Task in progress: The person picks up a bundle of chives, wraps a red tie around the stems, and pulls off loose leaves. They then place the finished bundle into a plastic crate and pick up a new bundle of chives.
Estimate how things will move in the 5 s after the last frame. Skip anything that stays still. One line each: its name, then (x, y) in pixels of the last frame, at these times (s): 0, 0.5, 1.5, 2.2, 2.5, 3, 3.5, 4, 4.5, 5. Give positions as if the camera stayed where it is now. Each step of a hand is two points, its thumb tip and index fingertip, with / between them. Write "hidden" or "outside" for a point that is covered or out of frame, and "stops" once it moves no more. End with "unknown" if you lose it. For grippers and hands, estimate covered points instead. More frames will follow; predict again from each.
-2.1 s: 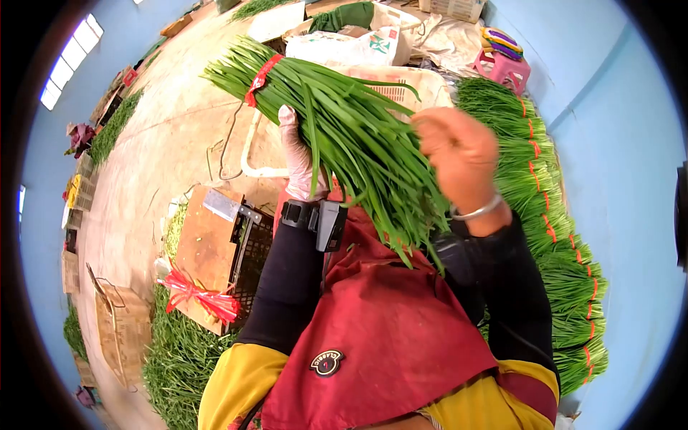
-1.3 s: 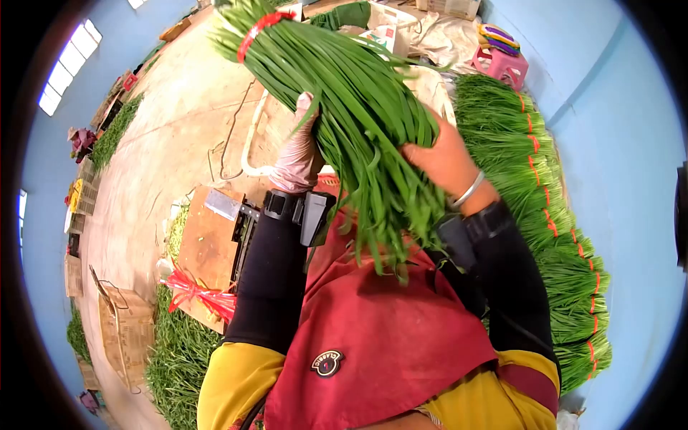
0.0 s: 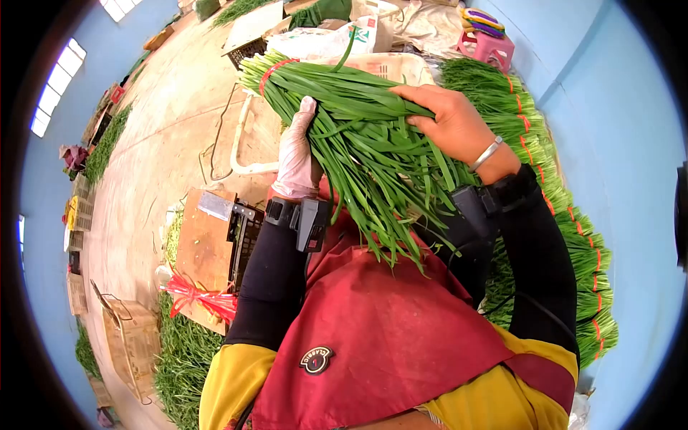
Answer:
chive bundle with red tie: (349, 124) (336, 123) (387, 123) (292, 86) (295, 87) (290, 95) (317, 93) (325, 96) (352, 88) (360, 103)
left hand: (306, 99)/(320, 90) (312, 108)/(317, 97) (399, 146)/(377, 96) (291, 94)/(269, 55) (297, 93)/(276, 62) (290, 99)/(273, 72) (316, 96)/(317, 64) (322, 96)/(325, 72) (349, 86)/(356, 68) (373, 98)/(376, 89)
right hand: (410, 118)/(393, 87) (467, 74)/(457, 50) (381, 117)/(412, 73) (458, 241)/(439, 226) (488, 288)/(473, 277) (548, 297)/(550, 285) (423, 108)/(417, 102) (390, 115)/(385, 101) (389, 121)/(387, 118) (391, 123)/(389, 117)

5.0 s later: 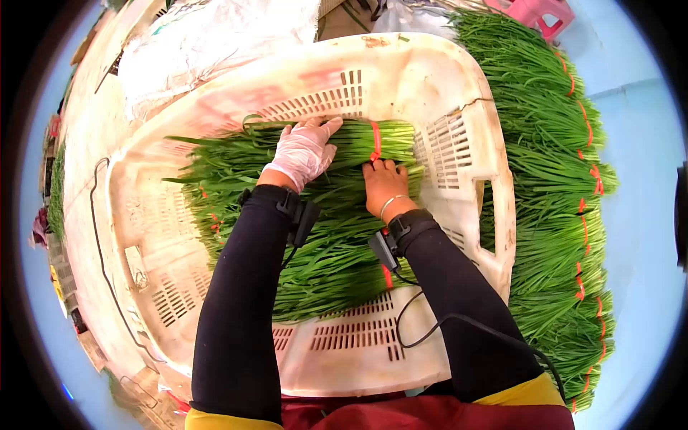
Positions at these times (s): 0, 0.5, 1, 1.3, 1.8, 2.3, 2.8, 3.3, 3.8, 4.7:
left hand: (332, 148)/(336, 115) (351, 176)/(333, 133) (330, 202)/(319, 159) (323, 220)/(315, 177) outside/(417, 403) unknown
right hand: (376, 187)/(369, 166) (372, 185)/(364, 163) (342, 195)/(354, 161) (344, 198)/(355, 162) (638, 269)/(614, 249) unknown

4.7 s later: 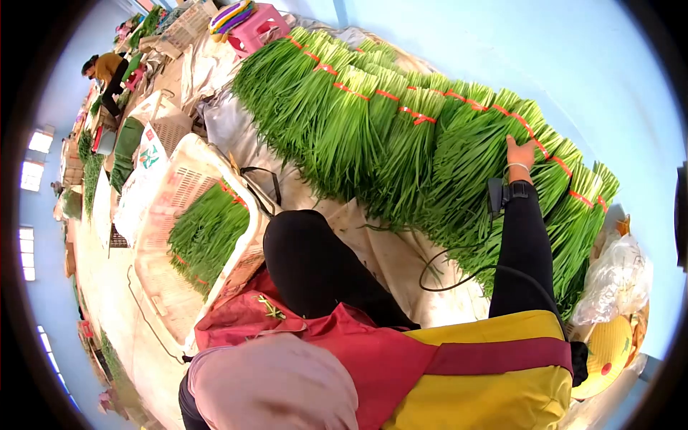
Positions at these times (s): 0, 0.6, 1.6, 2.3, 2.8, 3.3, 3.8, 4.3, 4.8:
chive bundle with red tie: (500, 172) (491, 164) (185, 288) (172, 326) (168, 330) (133, 352) (133, 364) (136, 367) (145, 348)
left hand: outside (374, 369)/(352, 282) (173, 270)/(176, 253) (172, 312)/(165, 295) (169, 321)/(164, 300) (129, 340)/(125, 325) (133, 352)/(128, 339) (136, 354)/(132, 341) (145, 350)/(139, 329)
right hand: (508, 130)/(532, 134) (495, 135)/(526, 139) (174, 263)/(145, 247) (151, 319)/(145, 314) (169, 347)/(164, 347) (252, 400)/(232, 391) (152, 352)/(150, 344) (156, 336)/(154, 331) (166, 340)/(168, 331)

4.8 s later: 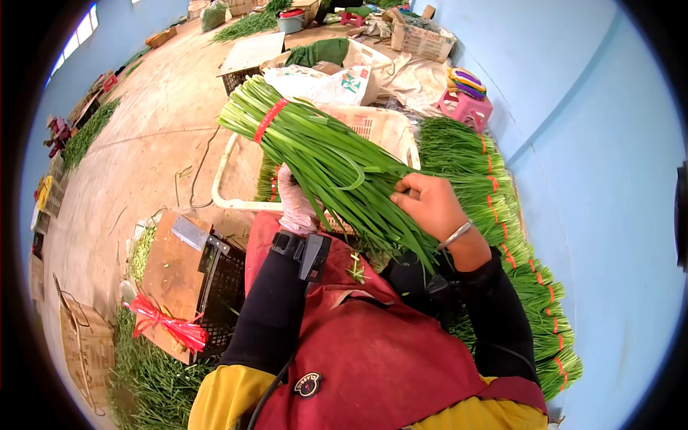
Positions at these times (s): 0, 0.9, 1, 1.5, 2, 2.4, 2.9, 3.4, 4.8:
chive bundle with red tie: (333, 167) (338, 177) (337, 179) (303, 165) (277, 167) (256, 171) (322, 192) (336, 181) (303, 193)
single chive stalk: hidden hidden hidden (416, 219) (396, 240) (466, 206) (469, 105) (403, 104) (348, 136)
left hand: (279, 160)/(296, 146) (283, 162)/(310, 144) (285, 162)/(311, 144) (259, 164)/(260, 144) (207, 169)/(227, 148) (199, 168)/(218, 147) (259, 166)/(286, 145) (307, 124)/(345, 108) (254, 159)/(287, 137)
right hand: (396, 195)/(400, 194) (393, 193)/(392, 187) (392, 193)/(394, 188) (460, 241)/(461, 238) (448, 263)/(447, 256) (530, 197)/(523, 194) (542, 111)/(530, 98) (468, 81)/(454, 72) (381, 158)/(375, 155)

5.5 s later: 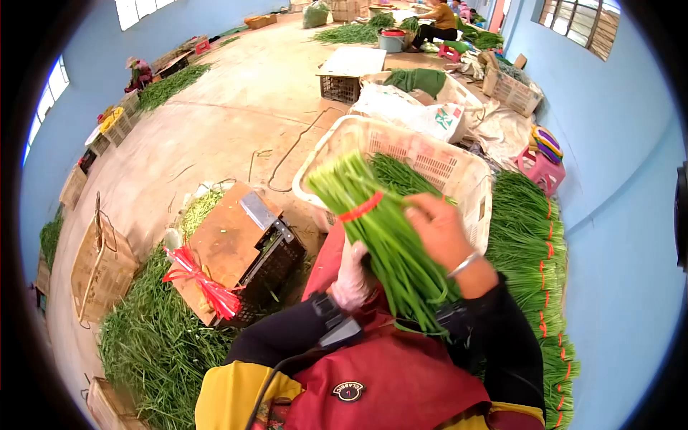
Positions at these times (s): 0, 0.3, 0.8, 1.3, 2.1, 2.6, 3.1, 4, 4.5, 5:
chive bundle with red tie: (389, 245) (346, 272) (341, 267) (354, 262) (360, 269) (360, 268) (351, 271) (351, 267) (350, 268) (349, 262)
single chive stalk: (406, 201) (375, 217) (333, 239) (352, 229) (352, 246) (345, 247) (342, 248) (335, 247) (338, 244) (340, 242)
left hand: (366, 238)/(378, 220) (326, 287)/(331, 285) (316, 257)/(302, 256) (359, 294)/(366, 249) (352, 298)/(362, 263) (357, 301)/(365, 260) (322, 263)/(330, 254) (329, 244)/(325, 246) (327, 242)/(325, 248) (309, 234)/(301, 221)
right hand: (408, 207)/(407, 200) (358, 247)/(360, 244) (352, 241)/(345, 232) (366, 233)/(362, 227) (355, 247)/(355, 244) (351, 243)/(354, 242) (346, 248)/(350, 252) (337, 242)/(343, 241) (341, 246)/(342, 241) (345, 242)/(345, 239)

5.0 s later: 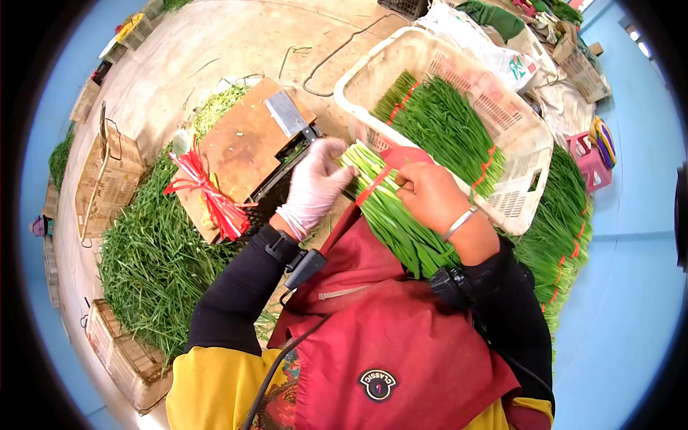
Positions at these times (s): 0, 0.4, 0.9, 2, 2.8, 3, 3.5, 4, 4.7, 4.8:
chive bundle with red tie: (400, 215) (401, 213) (391, 210) (423, 215) (467, 150) (470, 152) (485, 129) (517, 147) (494, 147) (476, 138)
left hand: (355, 165)/(346, 145) (366, 179)/(363, 144) (369, 182)/(364, 141) (346, 161)/(373, 144) (435, 109)/(443, 97) (435, 115)/(444, 100) (457, 107)/(468, 95) (500, 126)/(506, 113) (457, 88)/(482, 83) (424, 74)/(454, 66)
right hand: (401, 188)/(401, 183) (395, 179)/(397, 172) (371, 163)/(378, 155) (459, 226)/(457, 197) (511, 259)/(508, 247) (499, 238)/(502, 226) (544, 251)/(559, 232) (516, 216)/(520, 207) (507, 218)/(510, 219) (508, 231)/(511, 232)

